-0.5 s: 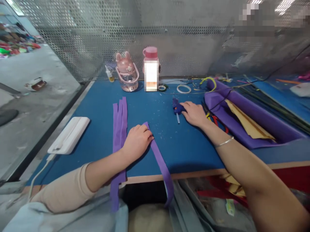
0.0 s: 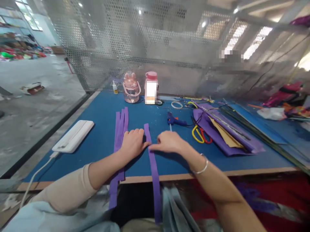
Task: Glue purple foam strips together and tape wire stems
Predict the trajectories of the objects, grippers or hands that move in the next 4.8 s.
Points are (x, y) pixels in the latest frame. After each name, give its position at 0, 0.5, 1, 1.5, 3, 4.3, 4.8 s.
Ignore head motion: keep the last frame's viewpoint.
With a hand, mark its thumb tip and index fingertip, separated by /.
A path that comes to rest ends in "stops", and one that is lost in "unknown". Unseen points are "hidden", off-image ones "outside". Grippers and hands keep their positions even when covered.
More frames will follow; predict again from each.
purple foam strip: (154, 169) (158, 169) (158, 172) (158, 172) (159, 178) (158, 168) (154, 166)
left hand: (150, 142)/(143, 136) (149, 139)/(148, 132) (149, 133)/(147, 129) (151, 129)/(149, 130) (134, 118)/(147, 134) (139, 121)/(142, 114) (139, 119)/(141, 115)
right hand: (148, 147)/(162, 147) (150, 149)/(153, 144) (150, 149)/(154, 144) (148, 137)/(152, 143) (146, 139)/(150, 138) (143, 142)/(143, 148) (143, 146)/(148, 152)

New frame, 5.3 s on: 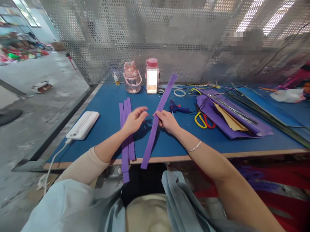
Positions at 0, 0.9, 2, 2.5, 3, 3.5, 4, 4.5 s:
purple foam strip: (156, 120) (127, 132) (120, 127) stops
dark blue glue gun: (176, 108) (176, 108) (175, 107) (174, 90) (164, 90) (166, 90) (165, 90) (180, 91)
left hand: (148, 114)/(149, 109) (133, 112)/(125, 105) (125, 111)/(122, 103) (127, 112)/(126, 106) (127, 112)/(126, 107) (126, 112)/(126, 107) (129, 112)/(128, 108) (129, 113)/(128, 108)
right hand: (154, 110)/(153, 117) (145, 139)/(151, 144) (181, 112)/(181, 106) (178, 95)/(179, 92) (169, 94)/(170, 91) (181, 108)/(182, 106) (169, 94)/(170, 91) (183, 94)/(184, 91)

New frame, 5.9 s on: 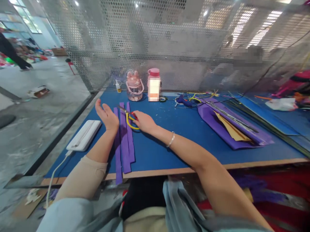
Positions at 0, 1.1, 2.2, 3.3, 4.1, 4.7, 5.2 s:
red and yellow scissors: (130, 118) (121, 120) stops
bundle of thin wires: hidden (225, 114) (170, 110) (154, 120) (157, 119) (215, 136) (214, 135)
pair of thin wire stems: hidden hidden hidden (140, 130) (138, 127) (146, 127) (146, 126)
left hand: (104, 105)/(102, 101) (134, 114)/(132, 107) (158, 134)/(161, 132) (145, 116)/(143, 118) (139, 114)/(138, 117) (140, 116)/(138, 118) (144, 114)/(142, 117)
right hand: (135, 121)/(134, 116) (235, 123)/(240, 125) (176, 116)/(173, 118) (164, 127)/(164, 129) (167, 124)/(167, 126) (226, 144)/(226, 146) (180, 124)/(181, 123)

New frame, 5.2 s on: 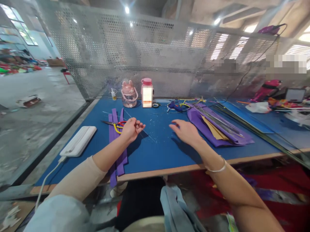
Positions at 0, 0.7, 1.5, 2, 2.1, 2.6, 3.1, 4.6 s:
pair of thin wire stems: (140, 130) (144, 131) (150, 143) (151, 146) (151, 146) (152, 146) (157, 148) (153, 142)
left hand: (138, 118)/(136, 121) (149, 121)/(152, 123) (149, 122)/(153, 125) (141, 118)/(141, 114) (141, 118)/(141, 115) (144, 120)/(143, 117) (147, 121)/(145, 119) (140, 116)/(139, 115)
right hand: (171, 127)/(172, 126) (144, 130)/(146, 135) (143, 136)/(146, 141) (143, 138)/(143, 142) (143, 137)/(143, 142) (143, 136)/(143, 140) (147, 128)/(147, 131) (144, 130)/(143, 133)

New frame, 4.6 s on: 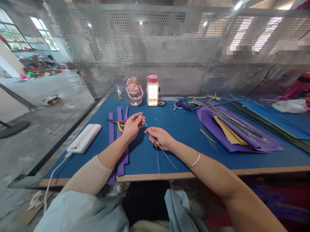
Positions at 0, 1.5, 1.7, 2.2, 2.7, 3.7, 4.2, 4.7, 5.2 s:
pair of thin wire stems: (156, 143) (153, 143) (154, 147) (155, 152) (157, 155) (158, 156) (157, 156) (157, 156) (152, 147)
dark green tape roll: (161, 103) (164, 118) (180, 137) (180, 139) (180, 140) (169, 137) (170, 137) (170, 138) (175, 130)
left hand: (143, 115)/(142, 114) (148, 123)/(144, 118) (150, 124)/(146, 119) (153, 126)/(150, 122) (155, 129)/(153, 125) (157, 130)/(154, 124) (156, 130)/(153, 124) (156, 129)/(153, 124) (146, 122)/(143, 119)
right hand: (146, 129)/(146, 133) (170, 122)/(167, 121) (190, 137)/(180, 138) (167, 127)/(167, 128) (170, 130)/(175, 132) (158, 132)/(159, 134) (158, 133)/(159, 134) (158, 135)/(158, 134) (178, 138)/(178, 135)

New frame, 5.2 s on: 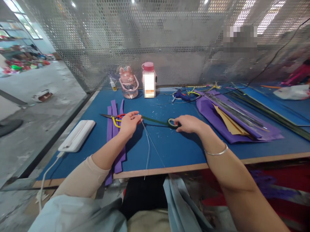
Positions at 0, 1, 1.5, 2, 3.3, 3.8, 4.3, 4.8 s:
pair of thin wire stems: (150, 142) (165, 144) (167, 145) (168, 140) stops
dark green tape roll: (173, 123) (185, 119) stops
left hand: (143, 116)/(139, 113) (156, 123)/(152, 122) (156, 123)/(153, 122) (150, 117)/(152, 119) (154, 120)/(153, 124) (153, 121)/(150, 114) (155, 121)/(152, 124) (153, 121)/(150, 114)
right hand: (177, 131)/(177, 127) (157, 122)/(158, 126) (155, 127)/(155, 131) (153, 123)/(156, 129) (153, 128)/(155, 130) (153, 126)/(154, 129) stops

